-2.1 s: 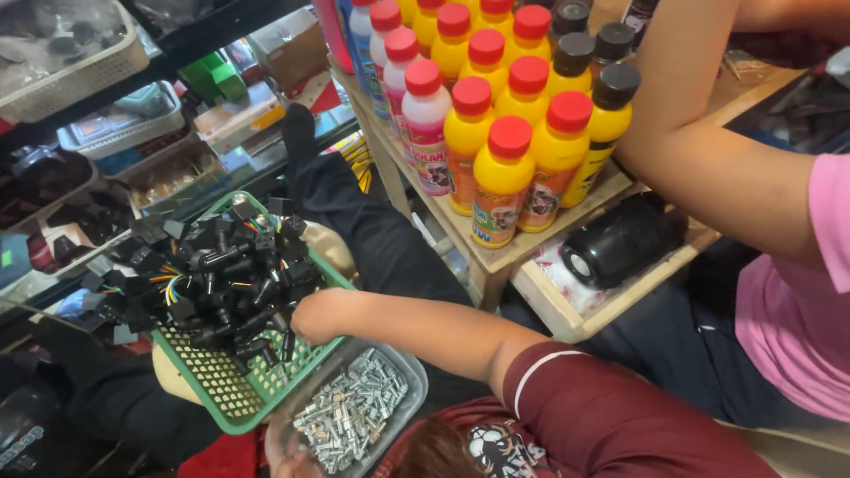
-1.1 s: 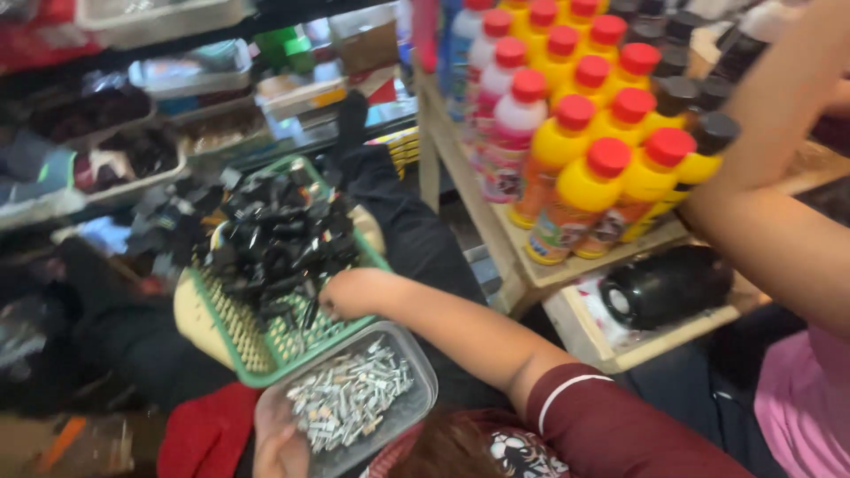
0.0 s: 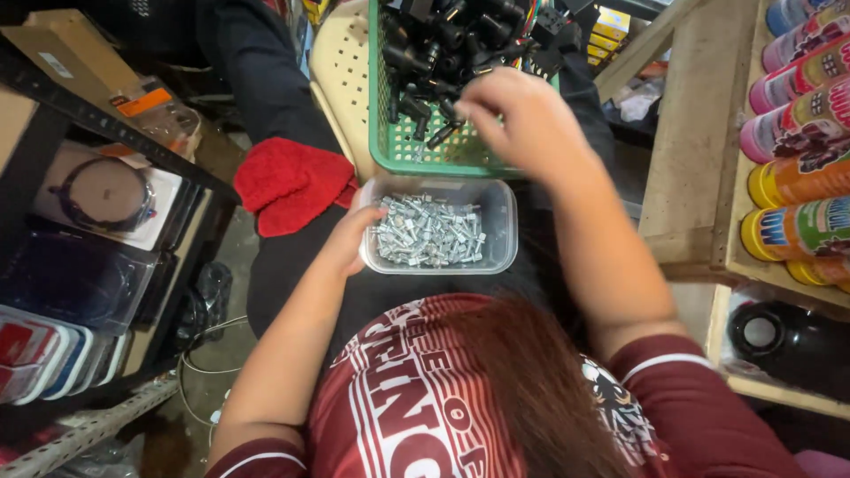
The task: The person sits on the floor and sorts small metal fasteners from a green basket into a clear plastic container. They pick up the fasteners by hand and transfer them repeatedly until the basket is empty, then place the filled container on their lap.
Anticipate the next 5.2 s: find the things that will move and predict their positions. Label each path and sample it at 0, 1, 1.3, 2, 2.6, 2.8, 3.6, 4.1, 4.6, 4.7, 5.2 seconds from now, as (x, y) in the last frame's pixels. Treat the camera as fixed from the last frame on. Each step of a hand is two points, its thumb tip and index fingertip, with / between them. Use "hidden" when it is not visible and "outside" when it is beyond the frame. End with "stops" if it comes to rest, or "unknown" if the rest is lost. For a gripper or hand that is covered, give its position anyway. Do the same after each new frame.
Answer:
small silver bolt: (420, 153) (420, 153) (420, 153) (420, 153) (413, 149) (430, 136) hidden hidden hidden hidden hidden
left hand: (382, 213)/(386, 182) (386, 208)/(390, 173) (387, 208)/(391, 174) (384, 233)/(389, 179) (388, 221)/(392, 172) stops
right hand: (468, 119)/(478, 117) (481, 119)/(493, 96) (478, 112)/(490, 96) (510, 97)/(509, 89) (427, 151)/(416, 137) (429, 143)/(424, 124) (421, 137)/(444, 116) (451, 135)/(446, 123) (450, 166)/(437, 144) (449, 170)/(435, 152) (449, 156)/(439, 144)

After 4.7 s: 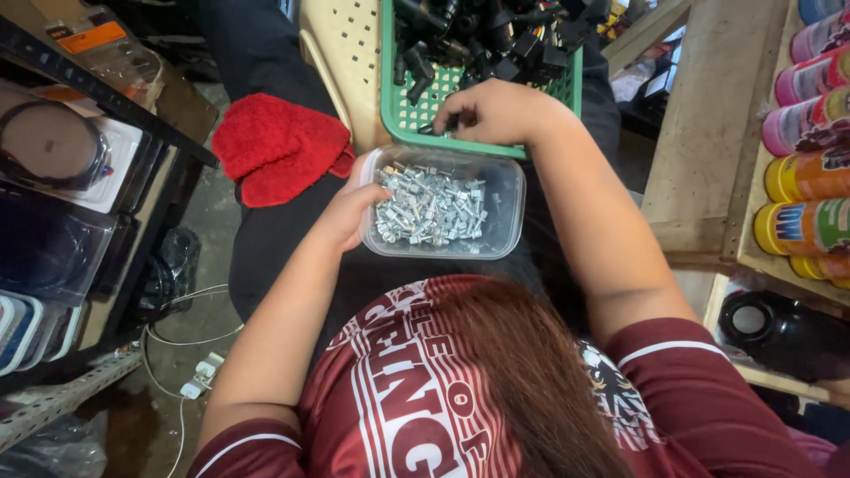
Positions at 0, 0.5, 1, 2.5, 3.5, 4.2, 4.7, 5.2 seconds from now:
right hand: (455, 143)/(440, 123) (455, 128)/(446, 115) (551, 36)/(553, 27) (509, 81)/(517, 35) (528, 85)/(518, 52) (573, 66)/(588, 39) (601, 332)/(616, 326) outside

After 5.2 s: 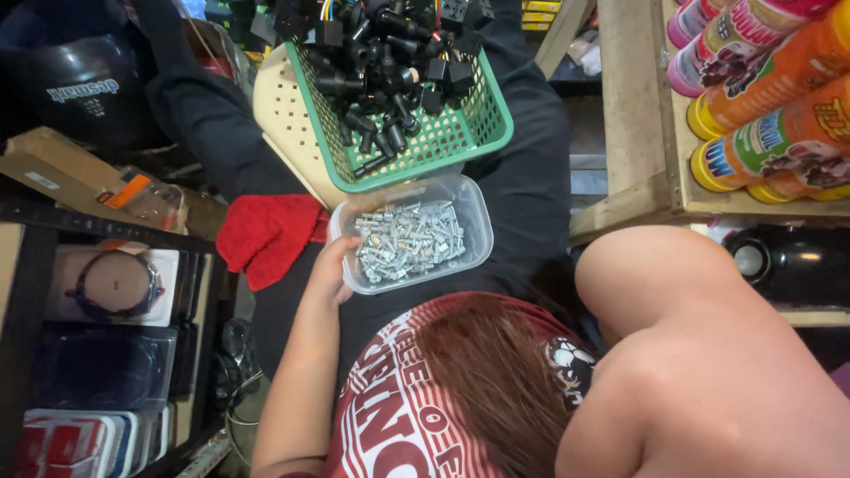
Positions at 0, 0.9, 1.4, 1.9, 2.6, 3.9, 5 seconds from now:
clear plastic container of metal fasteners: (412, 235) (406, 232) (407, 248) (288, 280) (395, 216) (405, 121) (394, 113)
left hand: (355, 238)/(355, 207) (352, 242)/(352, 210) (357, 264)/(345, 221) (219, 322)/(207, 267) (297, 231)/(295, 168) (355, 89)/(288, 14) (302, 374)/(320, 373)
right hand: outside (512, 279)/(520, 274) (466, 193)/(466, 192) (464, 186)/(460, 184) (534, 109)/(515, 113) (446, 77)/(467, 7) (444, 96)/(459, 25)

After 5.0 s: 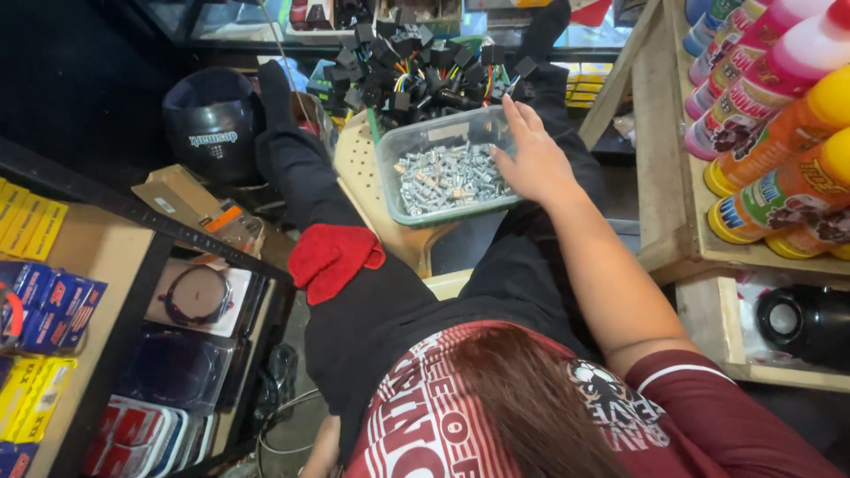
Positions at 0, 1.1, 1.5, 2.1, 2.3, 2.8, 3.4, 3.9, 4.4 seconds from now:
left hand: (341, 403)/(357, 406) (344, 399)/(348, 385) (343, 397)/(354, 391) (341, 396)/(363, 399) (343, 396)/(371, 402) (343, 392)/(345, 375) (344, 390)/(351, 375) stops

